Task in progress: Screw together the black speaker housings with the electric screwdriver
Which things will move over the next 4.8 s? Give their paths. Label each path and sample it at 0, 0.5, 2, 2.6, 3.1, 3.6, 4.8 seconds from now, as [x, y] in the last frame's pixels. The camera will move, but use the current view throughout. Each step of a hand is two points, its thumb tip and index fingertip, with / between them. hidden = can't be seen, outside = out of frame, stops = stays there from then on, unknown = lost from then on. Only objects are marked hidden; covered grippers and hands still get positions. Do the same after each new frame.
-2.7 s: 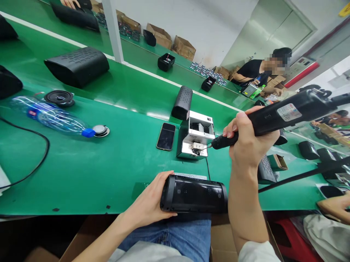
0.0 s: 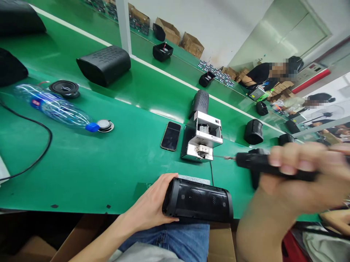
black electric screwdriver: [309, 164] [349, 168] [306, 172] [251, 169] [237, 173] [307, 153] [338, 190]
left hand: [174, 216]/[179, 177] [171, 213]/[178, 177] [174, 214]/[179, 176] [177, 213]/[180, 179] [181, 213]/[182, 180] [174, 215]/[179, 178] [174, 210]/[179, 177]
right hand: [326, 149]/[324, 156] [344, 146]/outside [284, 153]/[311, 154] [217, 161]/[232, 162] [212, 167]/[228, 166] [287, 127]/[313, 137] [310, 169]/[337, 169]

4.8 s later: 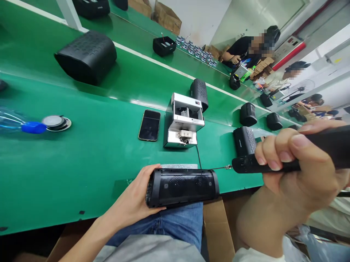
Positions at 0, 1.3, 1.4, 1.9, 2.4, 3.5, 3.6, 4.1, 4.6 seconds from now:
black electric screwdriver: [309, 153] [296, 160] [349, 162] [248, 101] [265, 97] [295, 155] [288, 155] [279, 157] [343, 161]
right hand: [283, 136]/[309, 131] [255, 155]/[266, 148] [286, 144]/[310, 136] [221, 94]/[229, 99] [228, 88]/[237, 94] [261, 144]/[275, 144] [255, 146]/[269, 147] [253, 152]/[269, 152] [311, 144]/[344, 126]

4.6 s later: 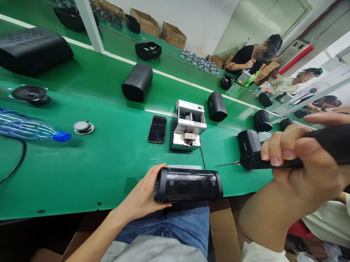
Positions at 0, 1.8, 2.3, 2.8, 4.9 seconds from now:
black electric screwdriver: [312, 149] outside outside [296, 155] hidden
black speaker housing: [189, 184] [187, 192] [185, 188] [189, 186] hidden
left hand: [168, 200]/[167, 166] [175, 199]/[168, 165] [172, 199]/[169, 166] [169, 201]/[169, 165] unknown
right hand: [286, 136]/[311, 121] [133, 237]/[147, 250] [144, 235]/[148, 243] [284, 131]/[331, 125] unknown

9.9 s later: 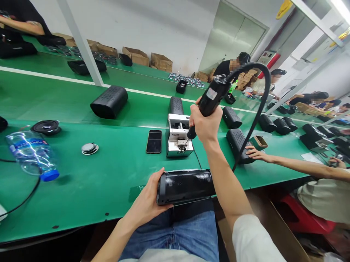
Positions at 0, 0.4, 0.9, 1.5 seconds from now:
black electric screwdriver: [209, 102] [232, 109] [212, 104] [292, 159]
right hand: [189, 105]/[196, 106] [206, 112]/[213, 112] [191, 102]/[199, 111] [269, 139]/[291, 139]

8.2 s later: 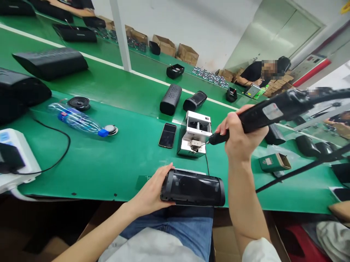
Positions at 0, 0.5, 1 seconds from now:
black electric screwdriver: [257, 117] [254, 113] [246, 113]
right hand: [229, 114]/[237, 117] [228, 108]/[237, 113] [222, 107]/[230, 113]

